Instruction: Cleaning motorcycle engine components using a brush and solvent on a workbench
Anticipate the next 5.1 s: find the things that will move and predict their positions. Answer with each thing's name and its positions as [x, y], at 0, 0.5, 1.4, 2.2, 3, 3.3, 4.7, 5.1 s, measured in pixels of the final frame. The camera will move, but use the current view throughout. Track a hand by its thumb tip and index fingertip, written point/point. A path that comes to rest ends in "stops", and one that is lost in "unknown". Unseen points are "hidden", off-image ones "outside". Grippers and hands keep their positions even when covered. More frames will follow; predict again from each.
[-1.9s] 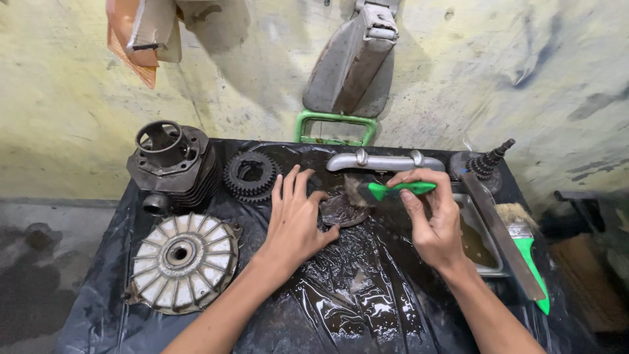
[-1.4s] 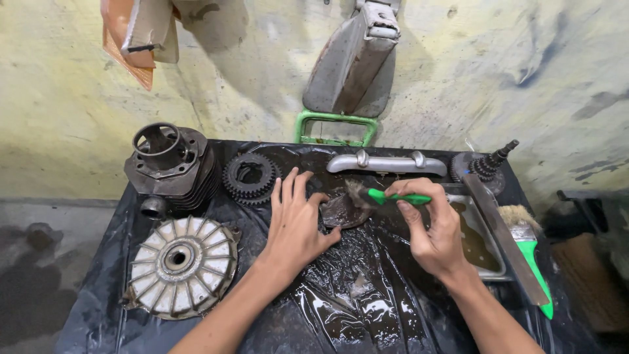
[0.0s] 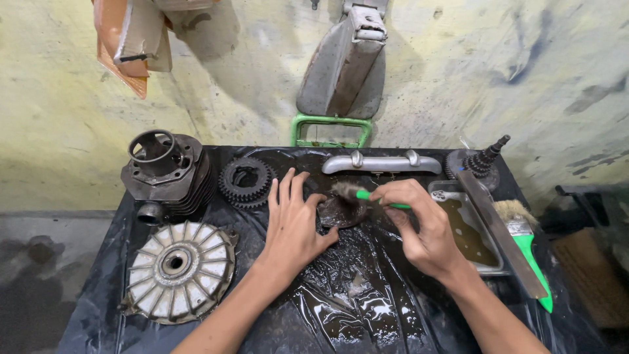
small green-handled paintbrush: [371, 197] [368, 202] [372, 212] [375, 210] [383, 196] [378, 209] [375, 210] [382, 206]
right hand: [387, 204]/[379, 206] [381, 207]/[374, 206] [390, 207]/[388, 202] [393, 207]/[388, 208] [398, 199]/[396, 199] [392, 205]/[388, 202] [385, 208]/[378, 197] [391, 210]/[384, 201]

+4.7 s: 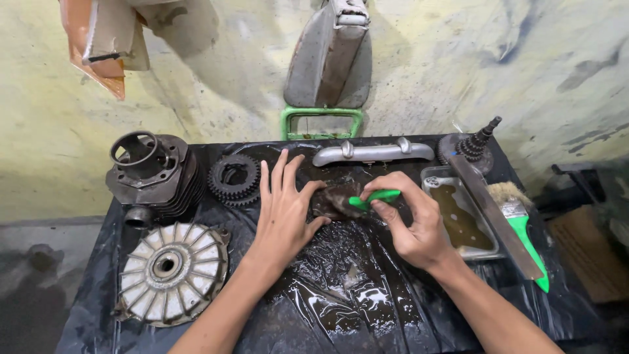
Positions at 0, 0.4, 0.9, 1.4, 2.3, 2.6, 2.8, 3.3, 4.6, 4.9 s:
small green-handled paintbrush: [366, 202] [372, 196] [374, 198] [370, 198] [369, 191] [349, 191] [380, 191] [351, 190] [392, 184] [395, 180]
small rusty metal plate: [336, 203] [337, 202] [337, 203] [337, 202] [335, 204] [337, 207] [334, 203] [337, 207] [343, 218] [344, 217]
left hand: [326, 225]/[320, 188] [328, 226]/[322, 190] [326, 224]/[323, 189] [325, 225]/[321, 190] [326, 225]/[319, 189] [325, 225]/[320, 189] [325, 225]/[318, 189] [324, 226]/[318, 188] [335, 247]/[314, 218] [329, 244]/[315, 217]
right hand: [375, 198]/[367, 188] [382, 200]/[374, 191] [385, 198]/[378, 189] [382, 193]/[378, 187] [380, 181]/[382, 175] [361, 188]/[362, 182] [395, 176]/[401, 173] [363, 183]/[368, 176] [414, 162]/[419, 157] [417, 163]/[425, 157]

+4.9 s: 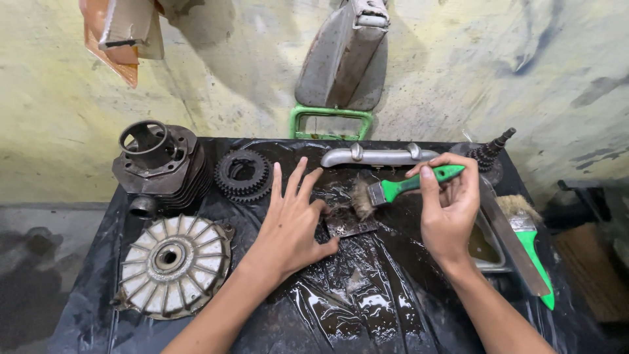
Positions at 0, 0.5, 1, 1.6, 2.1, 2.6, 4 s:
small green-handled paintbrush: [405, 185] [399, 183] [411, 182] [401, 187] [394, 185] [389, 201] [419, 179]
left hand: [334, 245]/[321, 216] [334, 243]/[319, 218] [335, 238]/[320, 212] [341, 238]/[325, 204] [342, 235]/[329, 209] stops
right hand: [430, 168]/[437, 163] [424, 166]/[431, 161] [435, 163]/[443, 156] [424, 167]/[431, 161] [421, 167]/[426, 160] [408, 180]/[412, 172] [443, 160]/[451, 154]

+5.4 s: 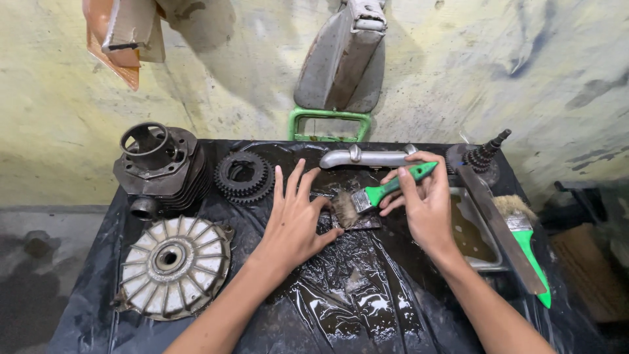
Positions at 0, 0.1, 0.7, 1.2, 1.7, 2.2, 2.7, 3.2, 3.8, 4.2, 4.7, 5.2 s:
small green-handled paintbrush: [383, 190] [395, 189] [419, 182] [433, 178] [429, 184] [433, 184] [433, 185] [530, 167] [540, 163] [539, 164] [540, 165] [548, 165]
small rusty metal plate: [356, 215] [357, 214] [366, 212] [350, 216] [323, 225] [320, 207] [311, 163] [305, 166] [298, 171] stops
left hand: [338, 234]/[323, 210] [339, 232]/[324, 211] [357, 237]/[339, 201] [337, 237]/[318, 214] [316, 242]/[311, 201] [309, 230]/[296, 194] [302, 185]/[293, 151] [371, 175]/[358, 148] [392, 172]/[377, 151] [390, 175]/[376, 149] [391, 158]/[380, 141] [387, 152]/[379, 121]
right hand: [405, 171]/[411, 158] [417, 168]/[425, 155] [445, 162]/[452, 154] [463, 160]/[471, 154] [454, 164]/[462, 160] [458, 164]/[465, 161] [458, 164]/[466, 162] [586, 154]/[599, 162] [596, 149]/[607, 160] [593, 149]/[606, 160] [594, 150]/[605, 159] [604, 150]/[615, 160]

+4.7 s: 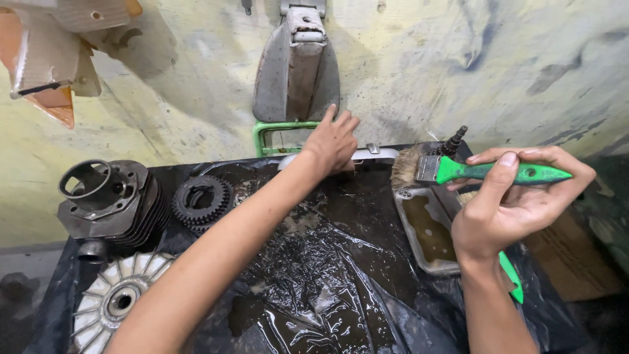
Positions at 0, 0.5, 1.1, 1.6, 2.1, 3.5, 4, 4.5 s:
small green-handled paintbrush: [472, 171] [478, 171] [487, 176] [477, 181] [463, 186] [443, 180] [295, 215] [334, 216]
long curved silver metal cover: [344, 155] [344, 159] [302, 215] [300, 254] [296, 258] [295, 265] [288, 264] [290, 263]
left hand: [354, 165]/[343, 149] [344, 162]/[334, 130] [298, 209]/[285, 207] [302, 261]/[303, 227] [287, 279]/[289, 257] [249, 280]/[236, 265] [249, 283]/[248, 258] [240, 284]/[240, 264]
right hand: [518, 154]/[530, 161] [526, 153]/[539, 162] [544, 156]/[562, 161] [530, 159]/[552, 163] [511, 165]/[534, 167] [448, 169]/[453, 153] [298, 190]/[301, 180] [339, 183]/[342, 175]

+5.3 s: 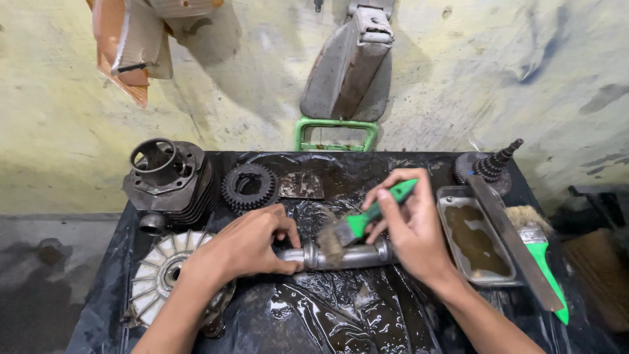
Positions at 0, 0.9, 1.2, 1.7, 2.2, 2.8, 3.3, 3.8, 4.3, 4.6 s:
small green-handled paintbrush: [366, 216] [398, 216] [395, 221] [374, 216] [383, 223] [373, 231] [427, 208] [443, 219] [417, 228] [410, 234]
left hand: [291, 270]/[293, 250] [292, 269]/[292, 248] [292, 268]/[291, 248] [294, 268]/[293, 247] [292, 269]/[290, 248] [292, 269]/[291, 249] [290, 272]/[293, 250] [291, 274]/[289, 251] [299, 283]/[284, 254] [299, 278]/[286, 253]
right hand: [383, 195]/[387, 183] [406, 189]/[415, 180] [401, 192]/[407, 187] [391, 193]/[397, 185] [390, 199]/[394, 194] [377, 210]/[382, 204] [441, 173]/[454, 171] [459, 186]/[465, 181] [438, 203]/[443, 197] [430, 212]/[434, 204]

